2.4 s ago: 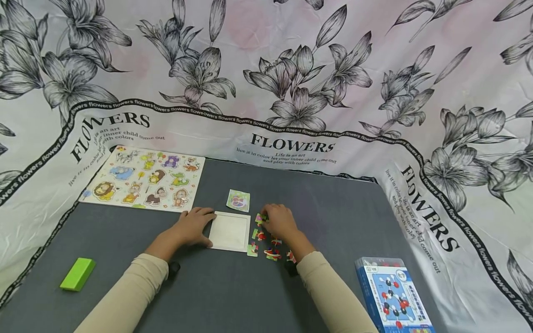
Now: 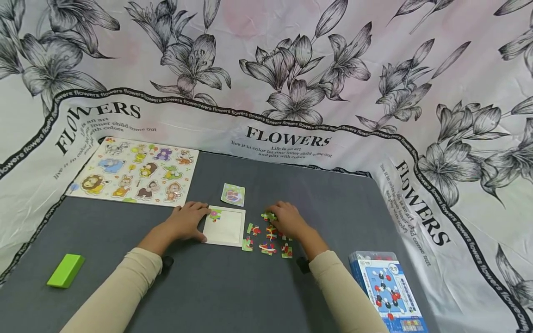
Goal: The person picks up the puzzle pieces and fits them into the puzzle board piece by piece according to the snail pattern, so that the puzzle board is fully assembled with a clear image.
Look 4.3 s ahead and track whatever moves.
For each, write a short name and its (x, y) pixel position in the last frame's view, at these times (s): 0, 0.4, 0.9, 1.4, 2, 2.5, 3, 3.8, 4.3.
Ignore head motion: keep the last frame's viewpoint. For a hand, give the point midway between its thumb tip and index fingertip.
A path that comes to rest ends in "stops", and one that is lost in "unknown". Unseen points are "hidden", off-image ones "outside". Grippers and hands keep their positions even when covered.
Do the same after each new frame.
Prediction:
green jigsaw edge piece: (269, 216) (255, 214) (226, 217) stops
green jigsaw corner piece: (284, 219) (284, 219) (284, 219) (284, 219) (284, 219) (282, 217) (285, 220) (268, 217) (239, 219)
right hand: (271, 216) (257, 214) (231, 217) (227, 216) (246, 213) (280, 216) (287, 220) (271, 216) (244, 217)

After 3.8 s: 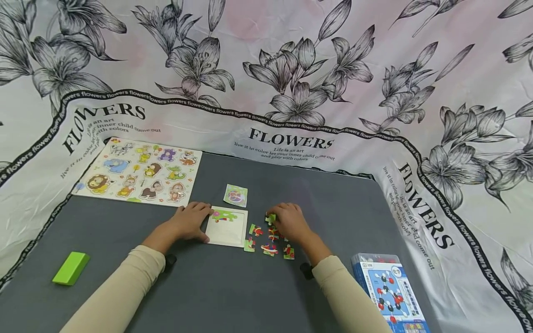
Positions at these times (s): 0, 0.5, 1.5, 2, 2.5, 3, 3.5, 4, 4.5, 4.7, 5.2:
green jigsaw corner piece: (271, 218) (242, 219) stops
green and red jigsaw edge piece: (256, 230) (255, 230) (254, 229) (256, 230) (254, 226) (220, 224) stops
right hand: (273, 217) (246, 218) (256, 222) (259, 229) (256, 226) (225, 224) (221, 223) (222, 223) (222, 223) (223, 227) (266, 219)

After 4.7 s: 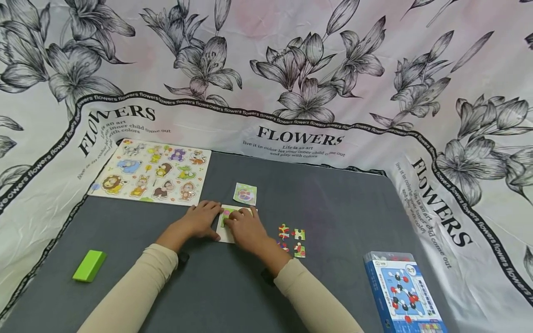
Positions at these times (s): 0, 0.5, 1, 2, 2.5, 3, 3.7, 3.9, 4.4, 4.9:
red and orange jigsaw piece: (283, 231) (283, 231) (284, 231) (249, 229) (237, 224) stops
pale green jigsaw edge piece with red tips: (299, 234) (299, 234) (299, 234) (299, 234) (299, 234) (299, 234) (298, 232) (298, 232) (298, 232) (279, 227)
right hand: (233, 226) (275, 218) (286, 231) (254, 229) (242, 224) (242, 223) (289, 223) (301, 225) (303, 232) (284, 227)

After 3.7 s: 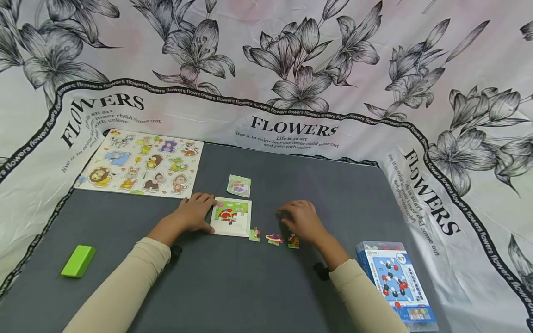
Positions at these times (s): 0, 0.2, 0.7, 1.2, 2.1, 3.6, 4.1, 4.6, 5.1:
pale green jigsaw edge piece with red tips: (292, 225) (292, 224) (292, 224) (274, 220) (242, 217) stops
light green jigsaw corner piece with pink tab: (255, 235) (255, 235) (255, 235) (255, 235) (255, 235) (256, 232) (227, 226) (218, 225) (219, 224)
right hand: (284, 215) (295, 218) (298, 225) (278, 220) (245, 218) (260, 232) (234, 225) (224, 225) (224, 225)

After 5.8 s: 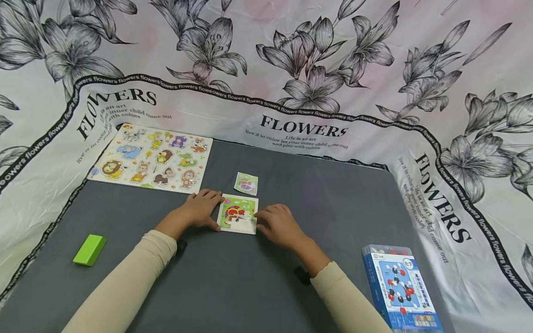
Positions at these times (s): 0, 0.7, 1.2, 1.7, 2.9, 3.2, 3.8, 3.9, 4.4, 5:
red and purple striped jigsaw piece: (281, 236) (280, 236) (270, 230) (241, 223) stops
green jigsaw corner piece with red patch: (299, 240) (299, 240) (299, 240) (299, 240) (299, 240) (300, 239) (301, 238) (301, 238) (289, 236) (287, 235)
right hand: (260, 221) (282, 237) (272, 230) (245, 225) (251, 224) (275, 225) (302, 238) (303, 239) (291, 236) (289, 237)

